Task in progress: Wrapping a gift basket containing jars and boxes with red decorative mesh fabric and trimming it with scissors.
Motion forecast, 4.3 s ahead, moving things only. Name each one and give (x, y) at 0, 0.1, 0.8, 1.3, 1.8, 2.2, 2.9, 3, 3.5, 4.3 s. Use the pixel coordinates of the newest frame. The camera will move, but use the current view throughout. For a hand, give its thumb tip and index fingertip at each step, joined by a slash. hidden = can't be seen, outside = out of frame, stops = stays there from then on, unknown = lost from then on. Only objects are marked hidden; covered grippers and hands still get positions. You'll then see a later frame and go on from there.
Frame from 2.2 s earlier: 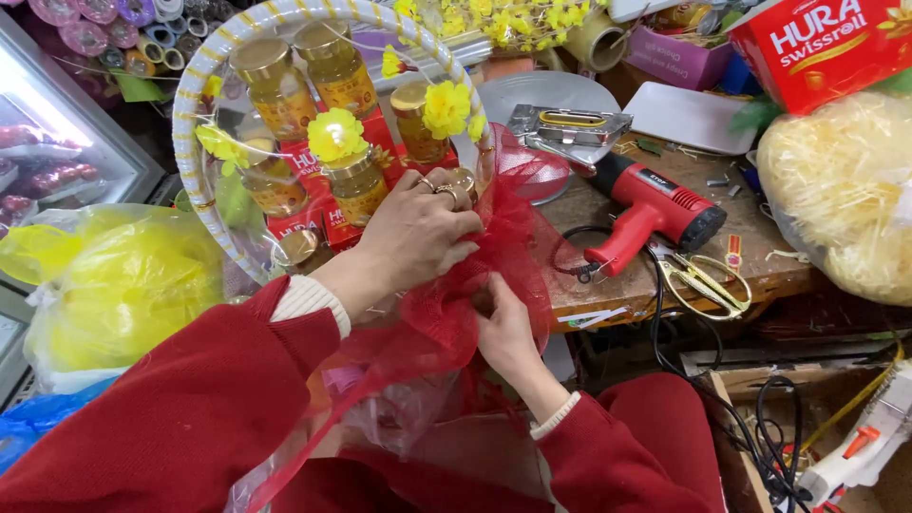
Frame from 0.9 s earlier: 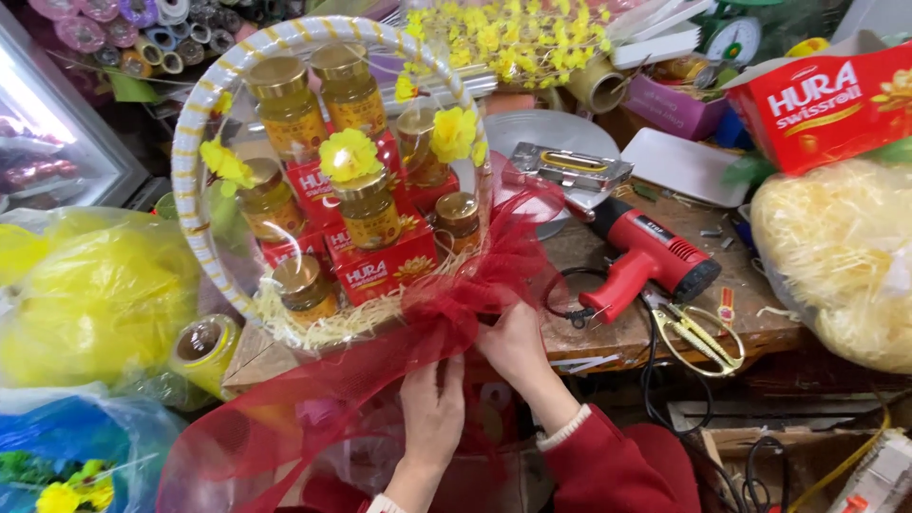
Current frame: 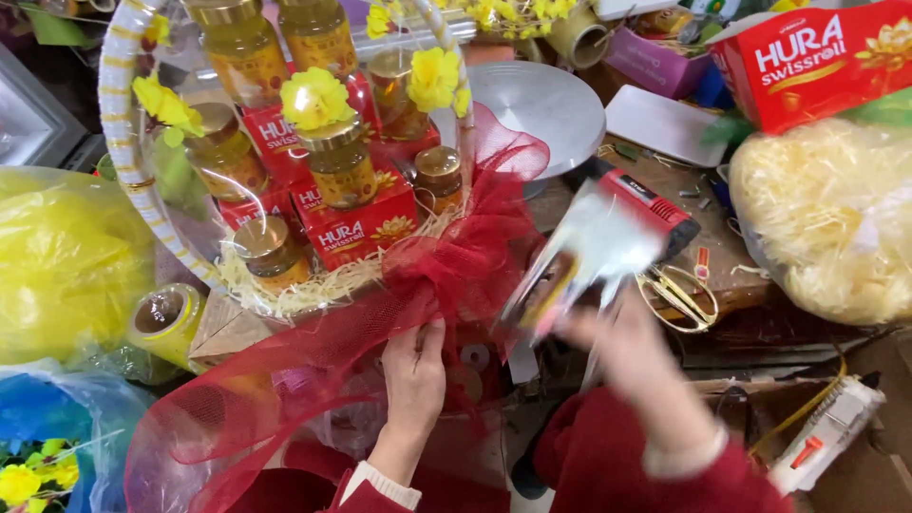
gift basket with jars and boxes: (321, 171) (321, 171) (321, 171) (318, 173) (323, 169) (277, 198) stops
red mesh fabric: (428, 285) (426, 285) (422, 283) (422, 283) (422, 283) (422, 283) (422, 283) (422, 283) (402, 319) (296, 396)
metal staple gun: (577, 264) (512, 340) (465, 318) (464, 315) (492, 331) (628, 298) (548, 125) (553, 124) (569, 137) (569, 137)
left hand: (435, 318)/(442, 304) (433, 319)/(438, 300) (346, 168)/(343, 198) outside/(222, 39) outside/(185, 32) (80, 324)/(58, 268) (73, 477)/(100, 470) (69, 468)/(127, 459) (209, 439)/(221, 413) outside/(161, 486)
right hand: (554, 313)/(552, 267) (503, 372)/(497, 346) (448, 339)/(459, 334) (442, 335)/(457, 337) (494, 357)/(493, 338) (617, 333)/(655, 299) (552, 142)/(565, 126) (568, 148)/(573, 124) (494, 197)/(453, 205) (399, 457)/(390, 442)

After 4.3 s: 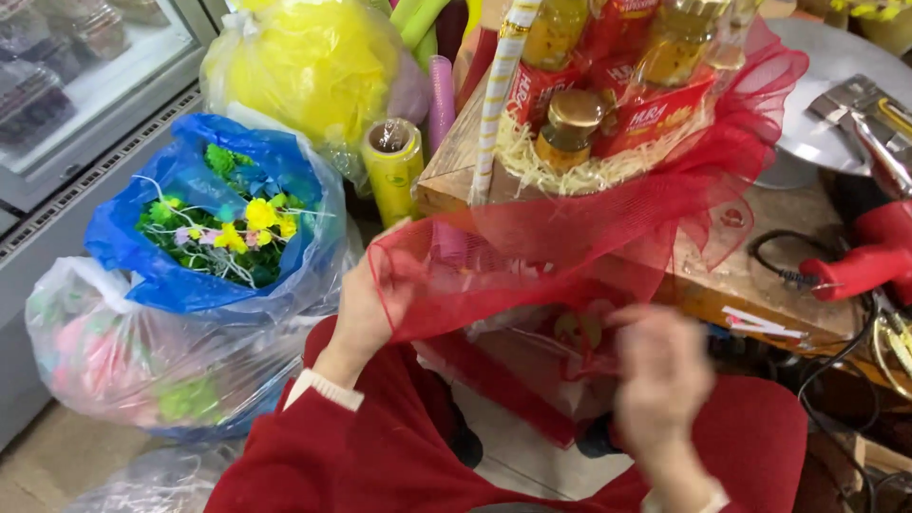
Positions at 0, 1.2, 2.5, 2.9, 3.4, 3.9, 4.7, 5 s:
red mesh fabric: (570, 242) (577, 271) (630, 217) (624, 220) (675, 213) (671, 191) (668, 183) (654, 189)
left hand: (409, 286)/(422, 258) (421, 331)/(430, 288) (542, 285)/(473, 230) (510, 240)/(510, 228) (556, 251)/(568, 243) (576, 216)/(576, 212) (618, 214)/(616, 202) (600, 212)/(594, 202)
right hand: (631, 334)/(625, 319) (438, 412)/(462, 416) (526, 245)/(569, 198) (597, 272)/(621, 234) (625, 299)/(640, 197) (646, 221)/(630, 192) (636, 211)/(612, 201) (660, 238)/(661, 201)

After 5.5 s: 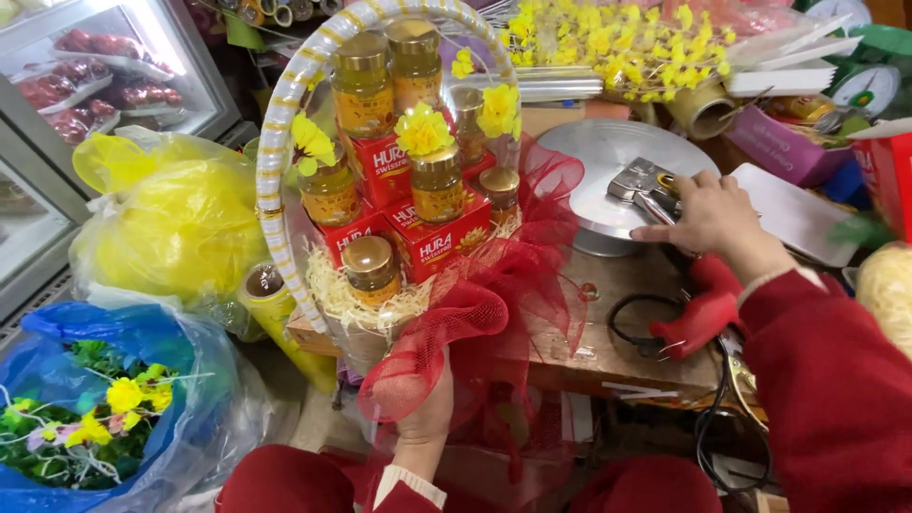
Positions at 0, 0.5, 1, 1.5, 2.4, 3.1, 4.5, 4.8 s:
red mesh fabric: (477, 299) (478, 308) (473, 310) (475, 302) (457, 320) (443, 347) (460, 311) (467, 306)
metal staple gun: (648, 188) (616, 345) (486, 348) (490, 346) (625, 189) (654, 222) stops
left hand: (424, 330)/(419, 317) (411, 341)/(412, 323) (433, 342)/(433, 348) (440, 340)/(435, 337) (368, 377)/(366, 364) (359, 421)/(376, 426) (402, 338)/(400, 354) (403, 329)/(401, 364)
right hand: (633, 234)/(676, 184) (598, 387)/(593, 351) (471, 376)/(485, 374) (445, 350)/(463, 356) (614, 204)/(648, 188) (361, 451)/(386, 389) (411, 364)/(427, 339) (626, 257)/(658, 237)

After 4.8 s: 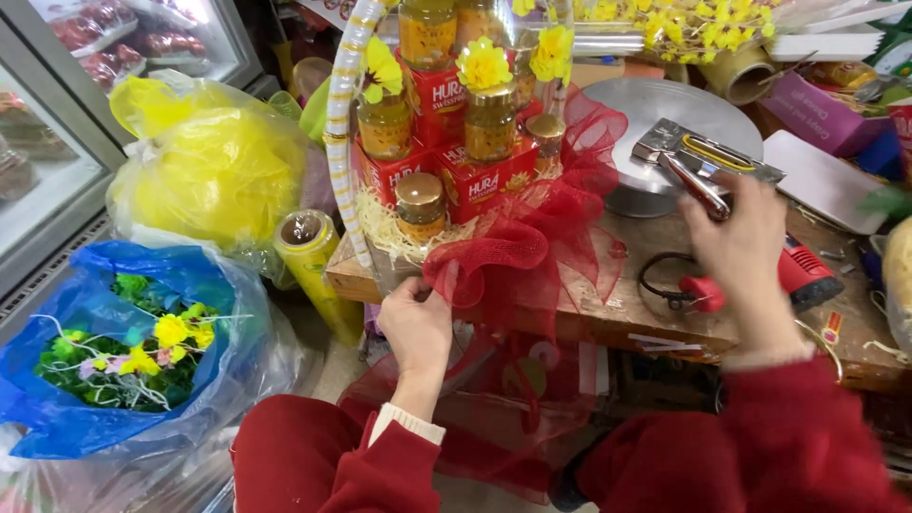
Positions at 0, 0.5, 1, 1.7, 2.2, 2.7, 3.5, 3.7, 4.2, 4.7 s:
red mesh fabric: (513, 245) (511, 243) (513, 245) (517, 243) (512, 245) (510, 239) (512, 262) (513, 265) stops
metal staple gun: (705, 161) (704, 154) (482, 332) (482, 308) (465, 324) (455, 311) (676, 139) (707, 151) stops
left hand: (452, 264)/(447, 298) (449, 269)/(446, 298) (453, 268)/(447, 293) (440, 290)/(433, 286) (444, 273)/(433, 286) (434, 269)/(420, 274) (461, 351)/(460, 329) (486, 351)/(480, 326) (524, 358)/(504, 322) (523, 362)/(513, 338)
right hand: (670, 203)/(702, 185) (693, 211)/(723, 177) (476, 369)/(490, 363) (464, 331)/(477, 341) (453, 345)/(465, 324) (439, 328)/(461, 322) (661, 145)/(699, 132) (653, 192)/(662, 184) (542, 340)/(541, 311) (515, 354)/(511, 350)

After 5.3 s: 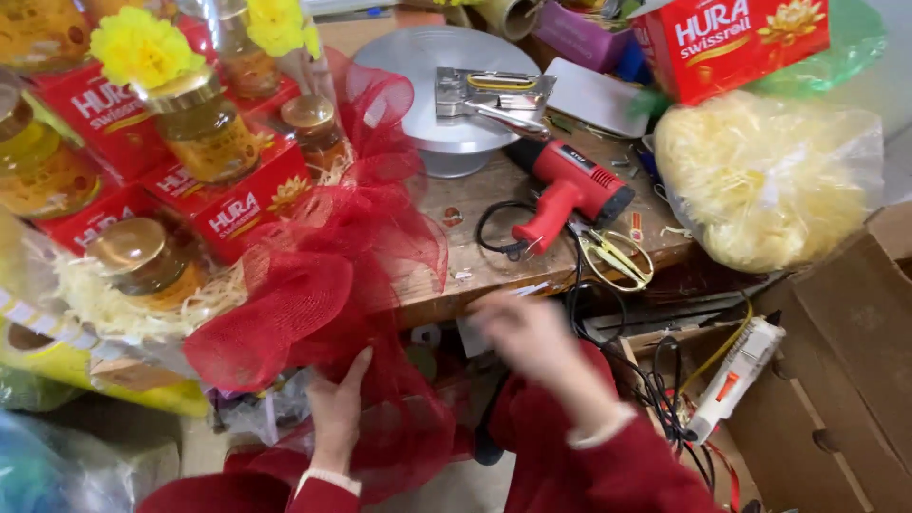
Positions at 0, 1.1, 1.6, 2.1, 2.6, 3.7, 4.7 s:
red mesh fabric: (321, 285) (346, 268) (345, 265) (352, 259) (348, 261) (346, 258) (338, 270)
gold-handled scissors: (613, 256) (502, 345) (447, 326) (439, 328) (432, 333) (411, 364) (397, 387)
left hand: (367, 349)/(352, 339) (362, 350)/(358, 337) (375, 350)/(366, 337) (375, 355)/(364, 341) (380, 367)/(370, 348) (389, 392)/(379, 369) (386, 408)/(375, 377)
right hand: (486, 323)/(481, 307) (531, 405)/(526, 321) (483, 374)/(467, 290) (473, 344)/(460, 307) (468, 377)/(444, 303) (438, 380)/(436, 344) (420, 412)/(428, 363)

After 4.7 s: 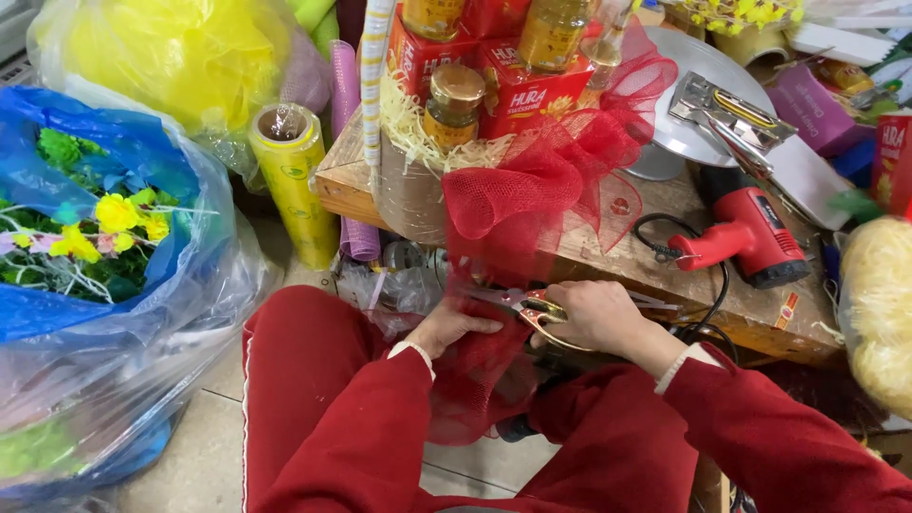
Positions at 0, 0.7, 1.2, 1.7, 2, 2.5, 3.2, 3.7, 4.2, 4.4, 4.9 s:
gift basket with jars and boxes: (487, 93) (487, 93) (499, 58) (496, 91) stops
red mesh fabric: (530, 192) (518, 197) (538, 190) (573, 164) stops
red mesh fabric offcut: hidden (355, 298) (376, 301) (371, 292) (272, 348) (396, 397) (399, 327) (296, 359) stops
gold-handled scissors: (530, 308) (749, 312) (752, 317) (752, 317) (752, 317) (752, 317) (752, 317) hidden hidden hidden hidden
left hand: (509, 321)/(501, 296) (353, 223)/(346, 173) (417, 232)/(397, 157) (379, 221)/(369, 122) (244, 249)/outside (223, 425)/(298, 432) (300, 312)/(315, 234) (200, 354)/(135, 323) (315, 464)/(302, 413) (317, 457)/(298, 409) (322, 451)/(302, 409)
right hand: (538, 338)/(556, 307) (745, 326)/(767, 333) (644, 135)/(601, 124) (670, 115)/(636, 117) (437, 258)/(408, 255) (351, 485)/(285, 377) (527, 306)/(477, 345) (340, 378)/(370, 333) (354, 396)/(372, 336) (335, 463)/(325, 396) (356, 454)/(343, 410)

